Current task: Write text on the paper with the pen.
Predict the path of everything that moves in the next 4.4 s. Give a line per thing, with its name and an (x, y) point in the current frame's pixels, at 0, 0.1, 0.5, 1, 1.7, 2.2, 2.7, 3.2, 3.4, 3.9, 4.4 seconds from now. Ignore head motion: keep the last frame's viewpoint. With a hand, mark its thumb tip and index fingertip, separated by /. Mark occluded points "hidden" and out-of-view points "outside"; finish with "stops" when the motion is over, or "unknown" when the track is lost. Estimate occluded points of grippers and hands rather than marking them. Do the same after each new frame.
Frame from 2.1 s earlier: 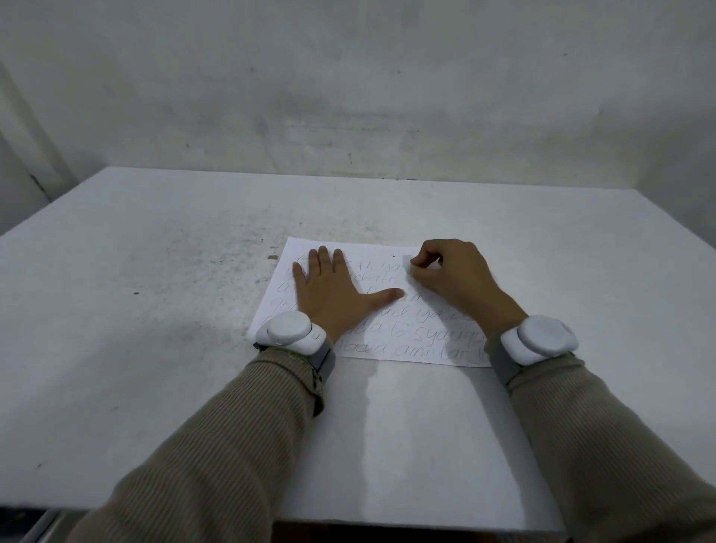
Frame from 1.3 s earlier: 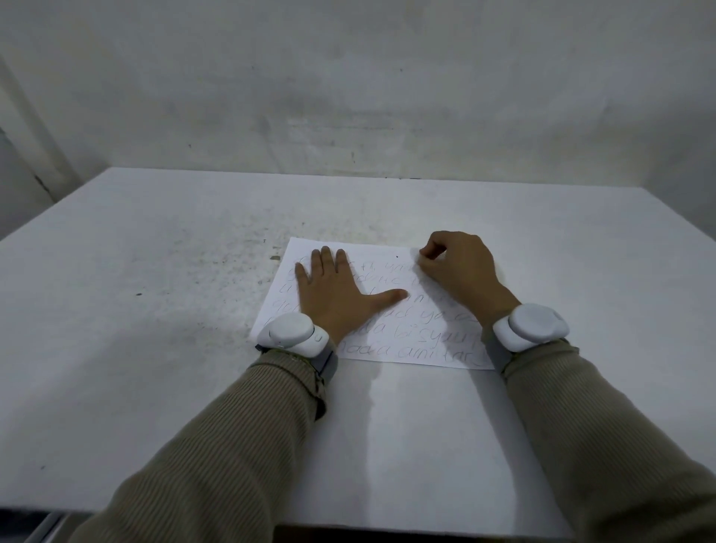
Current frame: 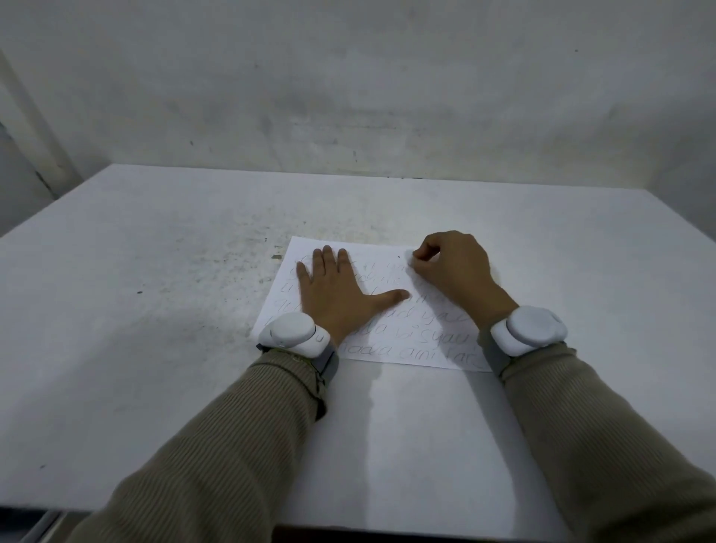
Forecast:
small white eraser: (409, 256) (409, 256) (398, 261) (422, 254) (424, 256) (414, 259) (414, 259) (370, 246) (362, 245) (355, 242) (383, 251)
left hand: (404, 293)/(337, 247) (404, 292)/(337, 247) (404, 292)/(337, 246) (404, 292)/(337, 246) (405, 292)/(338, 246) (398, 288)/(339, 244) (372, 282)/(320, 259) (367, 281)/(309, 244) stops
right hand: (415, 255)/(417, 260) (417, 255)/(416, 258) (407, 261)/(407, 264) (428, 253)/(431, 260) (431, 255)/(433, 262) (421, 260)/(422, 266) (426, 259)/(426, 265) (382, 244)/(380, 247) (373, 243)/(368, 247) (365, 241)/(363, 245) (396, 253)/(394, 256)

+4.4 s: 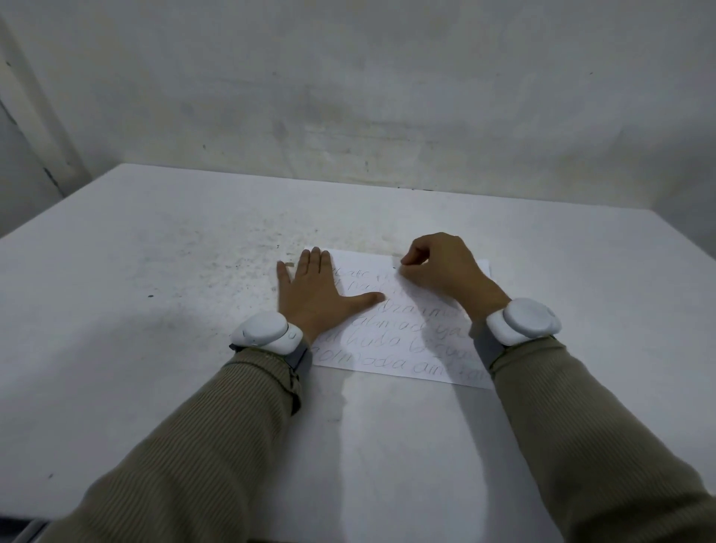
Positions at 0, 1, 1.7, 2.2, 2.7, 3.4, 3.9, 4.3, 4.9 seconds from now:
small white eraser: (397, 263) (408, 271) (411, 266) (404, 274) (417, 267) (407, 267) (395, 275) (401, 270) (395, 274)
right hand: (410, 265)/(408, 268) (416, 274)/(419, 278) (417, 269)/(419, 273) (415, 278)/(416, 283) (424, 269)/(428, 274) (415, 271)/(416, 275) (402, 281)/(405, 283) (406, 274)/(411, 278) (405, 281)/(407, 284)

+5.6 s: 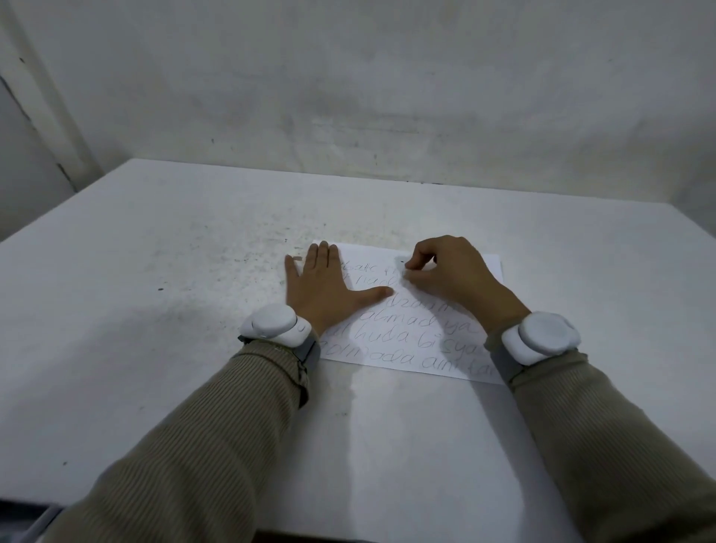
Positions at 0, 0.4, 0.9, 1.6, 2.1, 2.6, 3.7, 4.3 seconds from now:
small white eraser: (401, 265) (402, 262) (410, 260) (413, 262) (390, 269) (392, 258) (385, 257) (379, 266)
right hand: (409, 270)/(411, 271) (408, 264)/(411, 267) (416, 259)/(418, 264) (421, 260)/(424, 266) (398, 271)/(398, 273) (399, 260)/(399, 262) (391, 258)/(391, 262) (389, 271)/(386, 271)

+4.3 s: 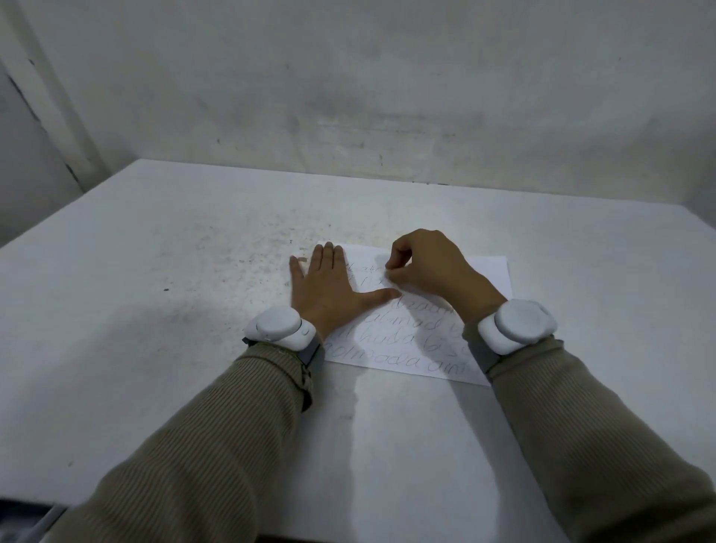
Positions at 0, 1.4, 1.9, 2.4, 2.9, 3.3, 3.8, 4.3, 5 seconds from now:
small white eraser: (384, 268) (385, 264) (388, 264) (417, 265) (421, 268) (400, 255) (395, 248) (375, 251) (374, 256)
left hand: (393, 289)/(335, 243) (395, 290)/(335, 243) (394, 290)/(334, 244) (396, 289)/(332, 241) (387, 294)/(337, 248) (360, 291)/(333, 244) stops
right hand: (394, 272)/(391, 272) (397, 266)/(394, 269) (398, 266)/(400, 270) (424, 266)/(430, 275) (430, 264)/(434, 276) (412, 254)/(410, 256) (406, 251)/(403, 255) (387, 253)/(384, 257) (384, 259)/(383, 263)

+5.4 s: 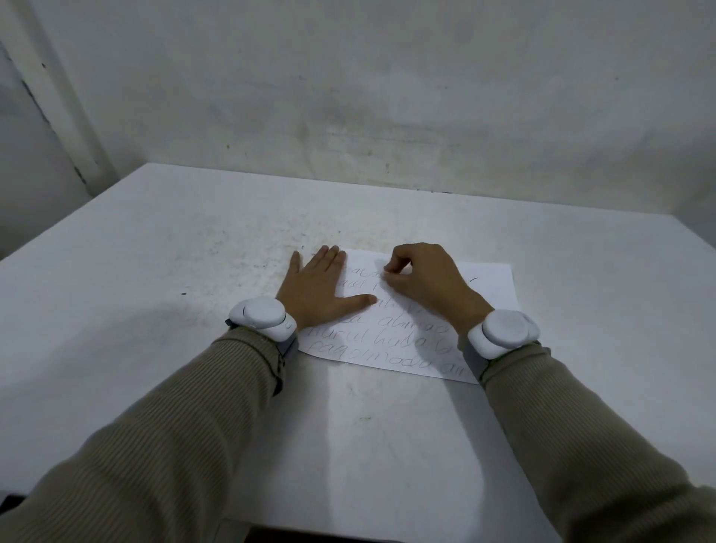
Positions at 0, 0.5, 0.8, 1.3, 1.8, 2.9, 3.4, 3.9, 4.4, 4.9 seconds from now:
small white eraser: (381, 269) (388, 263) (385, 263) (385, 264) (387, 264) (399, 263) (381, 263) stops
white paper sheet with handwriting: (406, 313) (406, 314) (405, 313) (421, 300) (420, 300) (421, 303) (409, 311) stops
right hand: (389, 274)/(392, 276) (398, 267)/(397, 270) (394, 267)/(393, 270) (393, 268)/(394, 271) (395, 268)/(396, 270) (409, 266)/(408, 269) (392, 267)/(390, 268) (386, 267)/(386, 269) (384, 273)/(385, 275) (385, 265)/(385, 268)

